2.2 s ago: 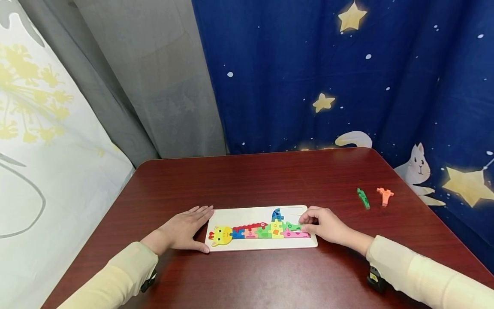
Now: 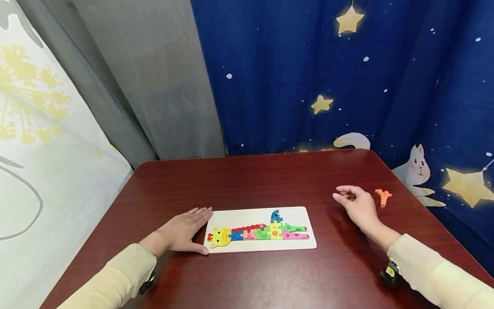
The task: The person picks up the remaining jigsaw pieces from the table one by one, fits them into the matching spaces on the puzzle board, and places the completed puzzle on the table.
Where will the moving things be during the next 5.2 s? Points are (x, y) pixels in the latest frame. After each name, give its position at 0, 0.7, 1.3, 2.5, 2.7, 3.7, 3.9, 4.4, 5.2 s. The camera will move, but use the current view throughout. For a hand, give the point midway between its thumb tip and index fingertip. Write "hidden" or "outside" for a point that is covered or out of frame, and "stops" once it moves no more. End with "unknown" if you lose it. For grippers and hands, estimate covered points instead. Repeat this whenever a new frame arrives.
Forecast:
right hand: (332, 192) (355, 190) (366, 192) (364, 208) stops

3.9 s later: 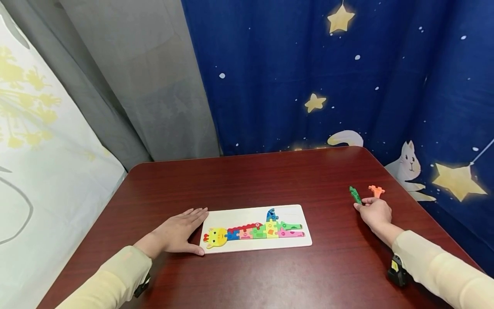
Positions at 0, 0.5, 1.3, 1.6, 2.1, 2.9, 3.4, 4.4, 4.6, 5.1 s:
dark green puzzle piece: (356, 196) (356, 195) (352, 196) (349, 196) (345, 192) (327, 188) (316, 191) (295, 200) (292, 201) (288, 205)
right hand: (356, 205) (356, 205) (358, 205) (357, 204) (353, 200) (335, 193) (324, 194) (303, 201) (300, 203) (295, 206)

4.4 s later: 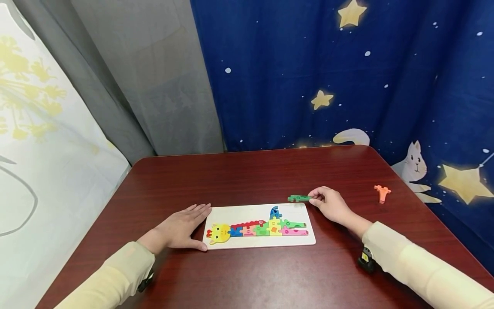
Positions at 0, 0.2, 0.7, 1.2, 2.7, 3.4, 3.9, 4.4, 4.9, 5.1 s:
dark green puzzle piece: (299, 198) (296, 200) (291, 204) (290, 205) stops
right hand: (307, 200) (304, 201) (298, 204) (297, 205) (293, 207) stops

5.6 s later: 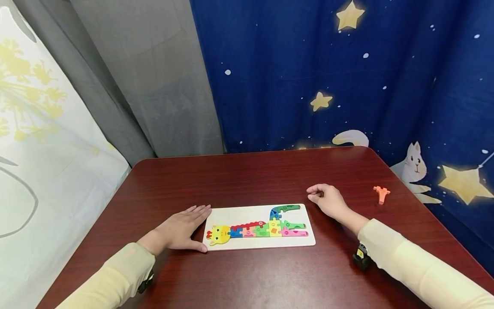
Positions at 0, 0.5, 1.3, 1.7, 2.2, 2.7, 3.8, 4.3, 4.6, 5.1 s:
right hand: (305, 195) (318, 187) (356, 184) (370, 186) (383, 191) (387, 199) (379, 203) (378, 204) (379, 204) (383, 204)

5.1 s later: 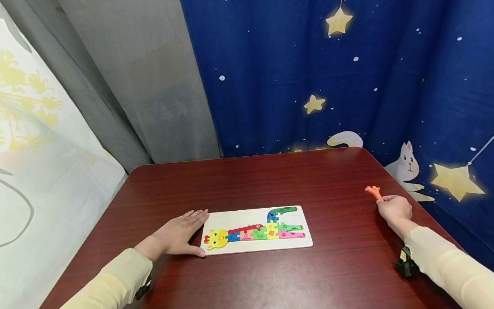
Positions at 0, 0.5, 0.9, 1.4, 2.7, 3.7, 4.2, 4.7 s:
orange puzzle piece: (374, 192) (372, 193) (370, 190) (363, 186) (330, 182) (306, 194) (299, 202) (292, 208)
right hand: (378, 203) (379, 203) (377, 200) (370, 195) (339, 189) (314, 198) (307, 205) (300, 210)

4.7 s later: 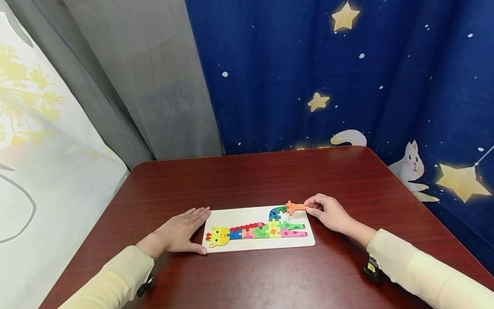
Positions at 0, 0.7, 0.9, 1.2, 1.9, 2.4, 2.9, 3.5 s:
orange puzzle piece: (295, 207) (288, 213) stops
right hand: (303, 209) (296, 213) (295, 213) (295, 214) stops

